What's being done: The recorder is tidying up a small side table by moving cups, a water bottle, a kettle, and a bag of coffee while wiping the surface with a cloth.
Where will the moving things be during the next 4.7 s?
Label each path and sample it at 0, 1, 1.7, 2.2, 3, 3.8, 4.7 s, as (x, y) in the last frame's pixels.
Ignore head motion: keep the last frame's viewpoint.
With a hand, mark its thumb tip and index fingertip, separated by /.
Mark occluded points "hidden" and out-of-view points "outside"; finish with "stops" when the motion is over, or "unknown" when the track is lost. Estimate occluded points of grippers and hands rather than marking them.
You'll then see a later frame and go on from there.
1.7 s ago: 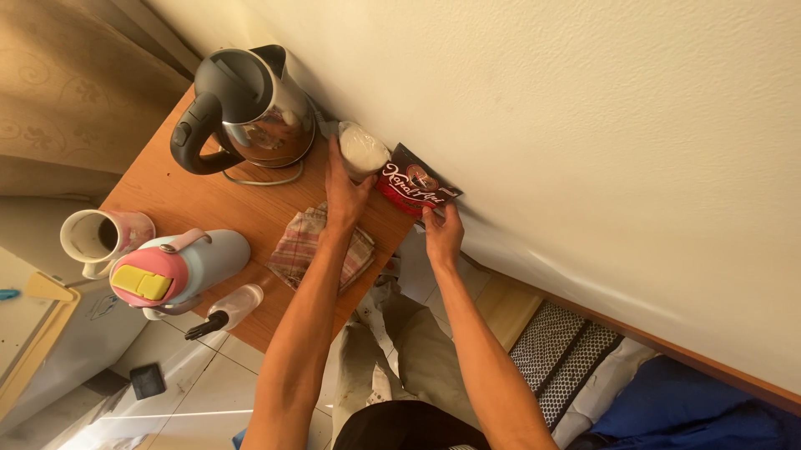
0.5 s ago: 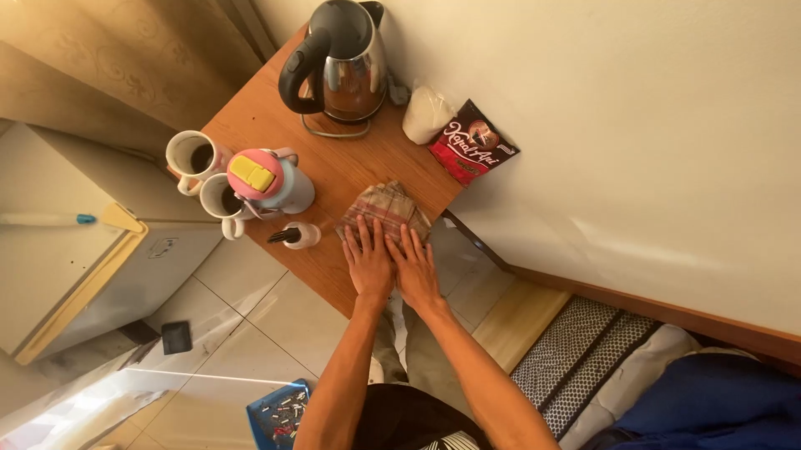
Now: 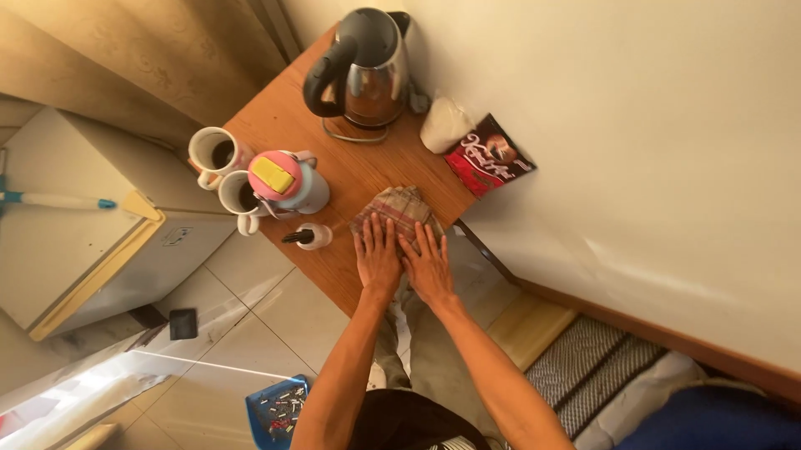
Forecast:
plaid cloth: (398, 217) (383, 180) (383, 251) (364, 287) (351, 276) (346, 292) (345, 287)
left hand: (402, 257)/(390, 220) (387, 211)/(381, 178) (386, 284)/(378, 251) (362, 320)/(358, 293) (347, 310)/(344, 281) (316, 292)/(321, 309) (260, 220)/(226, 197)
right hand: (405, 260)/(403, 238) (401, 216)/(392, 188) (396, 290)/(391, 262) (380, 322)/(371, 299) (373, 313)/(357, 290) (355, 292)/(356, 288) (309, 221)/(318, 156)

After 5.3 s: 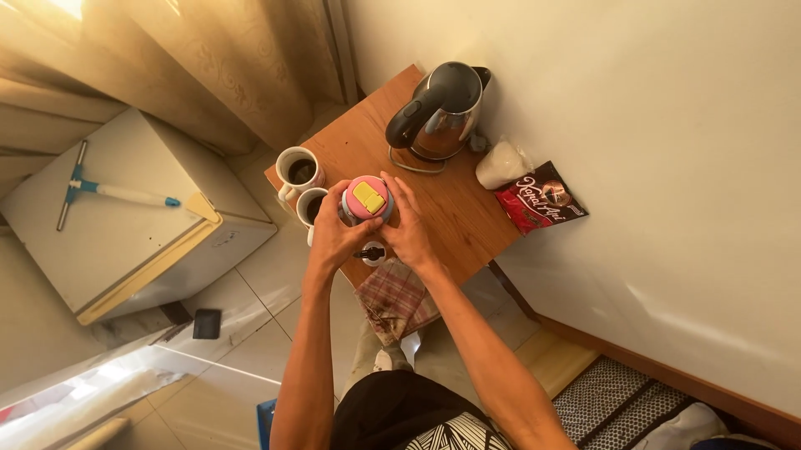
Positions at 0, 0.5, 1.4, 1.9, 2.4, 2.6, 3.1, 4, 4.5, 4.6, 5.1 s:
blue water bottle with pink lid: (367, 201) (388, 195) (479, 195) (498, 188) stops
small clear spray bottle: (373, 254) (373, 254) (373, 254) (373, 254) (373, 254) (373, 254) (373, 254) (371, 254) (413, 241) (425, 240) (431, 224)
left hand: (383, 221)/(353, 183) (399, 222)/(377, 174) (500, 224)/(481, 175) (524, 216)/(505, 168) (523, 212)/(503, 163) (512, 207)/(493, 160) (474, 228)/(465, 213) (375, 273)/(362, 252) (403, 270)/(401, 237) (412, 268)/(415, 236) (421, 253)/(422, 220)
right hand: (367, 222)/(383, 175) (384, 218)/(407, 170) (487, 219)/(519, 177) (511, 207)/(541, 169) (511, 204)/(542, 165) (519, 208)/(561, 173) (479, 238)/(479, 234) (380, 269)/(377, 240) (420, 261)/(422, 230) (433, 258)/(437, 230) (440, 243)/(443, 211)

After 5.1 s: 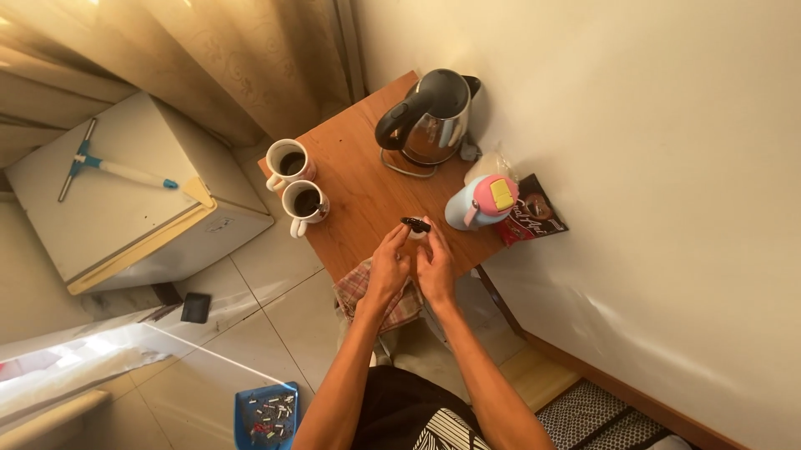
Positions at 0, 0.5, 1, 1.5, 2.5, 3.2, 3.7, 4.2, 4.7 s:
blue water bottle with pink lid: (482, 201) (482, 201) (482, 201) (482, 201) (482, 201) (478, 194) (481, 194) (429, 178) (388, 159)
small clear spray bottle: (417, 229) (382, 207) (353, 154) (349, 143) stops
left hand: (402, 256)/(406, 224) (375, 235)/(368, 198) (339, 173)/(345, 138) (339, 158)/(342, 126) (369, 184)/(364, 158) (477, 218)/(453, 172) (485, 217)/(470, 172) (436, 197)/(415, 157) (392, 173)/(370, 138)
right hand: (422, 248)/(427, 217) (383, 223)/(388, 193) (360, 174)/(363, 140) (349, 163)/(358, 127) (400, 192)/(409, 174) (485, 222)/(509, 206) (474, 213)/(510, 193) (424, 198)/(456, 172) (382, 182)/(412, 151)

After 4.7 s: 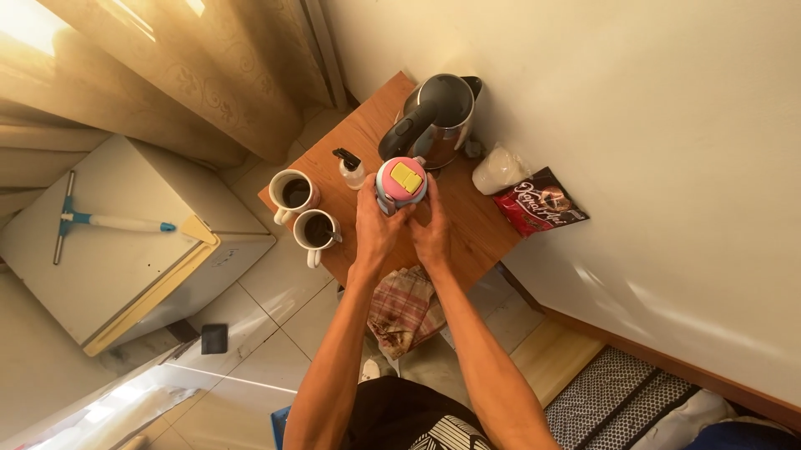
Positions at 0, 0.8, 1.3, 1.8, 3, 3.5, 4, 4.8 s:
white mug with spoon: (317, 230) (317, 230) (316, 226) (319, 226) (392, 250) (454, 248) (504, 232) (520, 227)
left hand: (413, 205)/(383, 172) (362, 225)/(342, 200) (305, 250)/(288, 225) (318, 249)/(317, 256) (387, 275)/(388, 263) (447, 277)/(444, 275) (492, 256)/(494, 246) (507, 250)/(506, 242)
right hand: (401, 213)/(428, 174) (395, 240)/(400, 231) (325, 254)/(339, 221) (327, 251)/(337, 220) (394, 273)/(418, 241) (451, 272)/(481, 241) (498, 252)/(533, 227) (510, 247)/(544, 223)

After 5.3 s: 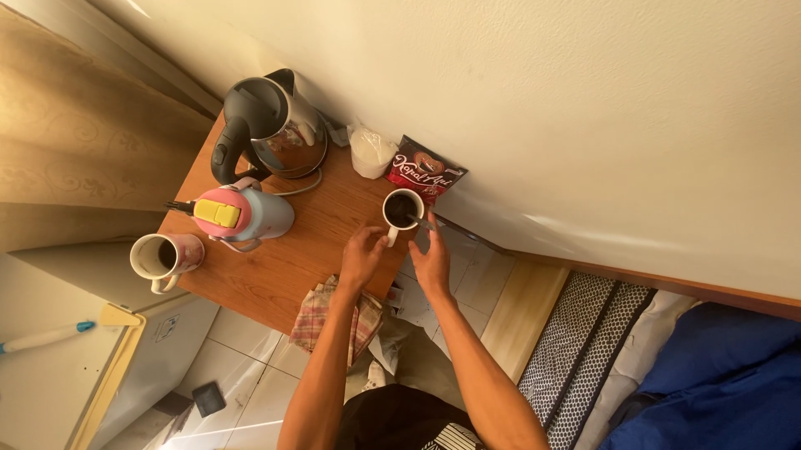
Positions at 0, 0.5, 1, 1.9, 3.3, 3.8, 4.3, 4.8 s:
plaid cloth: (335, 318) (333, 325) (347, 306) (308, 279) (286, 265) (296, 285) (269, 263) (280, 275)
left hand: (385, 238)/(380, 230) (353, 298)/(350, 274) (352, 332)/(331, 309) (311, 300)/(296, 275) (280, 290)/(268, 263) (282, 319)/(275, 288) (257, 297)/(248, 267) (272, 313)/(260, 280)
right hand: (408, 243)/(431, 210) (372, 300)/(368, 284) (358, 337)/(345, 316) (332, 306)/(308, 285) (302, 295)/(280, 272) (306, 330)/(289, 300) (285, 308)/(261, 279) (298, 324)/(277, 298)

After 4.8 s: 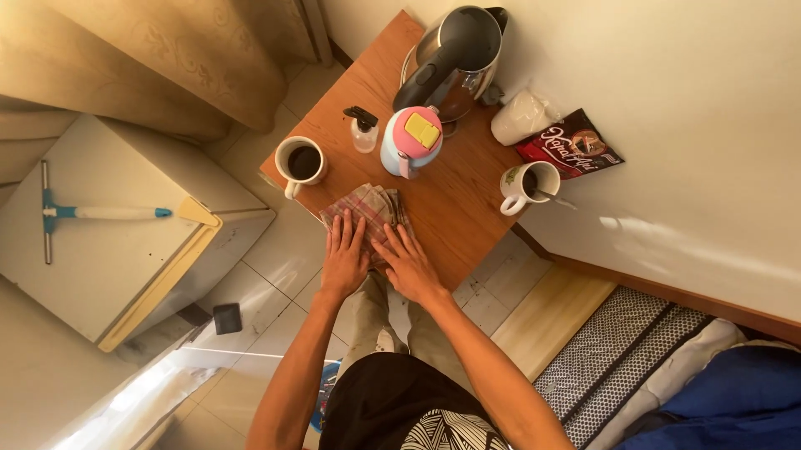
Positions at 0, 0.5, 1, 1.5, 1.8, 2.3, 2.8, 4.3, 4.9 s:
plaid cloth: (367, 217) (406, 256) (404, 261) (374, 247) (389, 257) (384, 243) (365, 215) (368, 215) (389, 249)
left hand: (364, 253)/(362, 218) (417, 291)/(407, 255) (411, 290)/(405, 266) (381, 268)/(367, 250) (393, 283)/(379, 264) (385, 278)/(375, 249) (364, 243)/(354, 223) (367, 244)/(357, 221) (388, 278)/(377, 258)
right hand: (388, 271)/(375, 240) (435, 292)/(420, 273) (433, 295)/(416, 278) (410, 280)/(390, 260) (424, 295)/(403, 272) (414, 287)/(394, 259) (395, 262)/(373, 232) (399, 262)/(376, 231) (425, 296)/(400, 268)

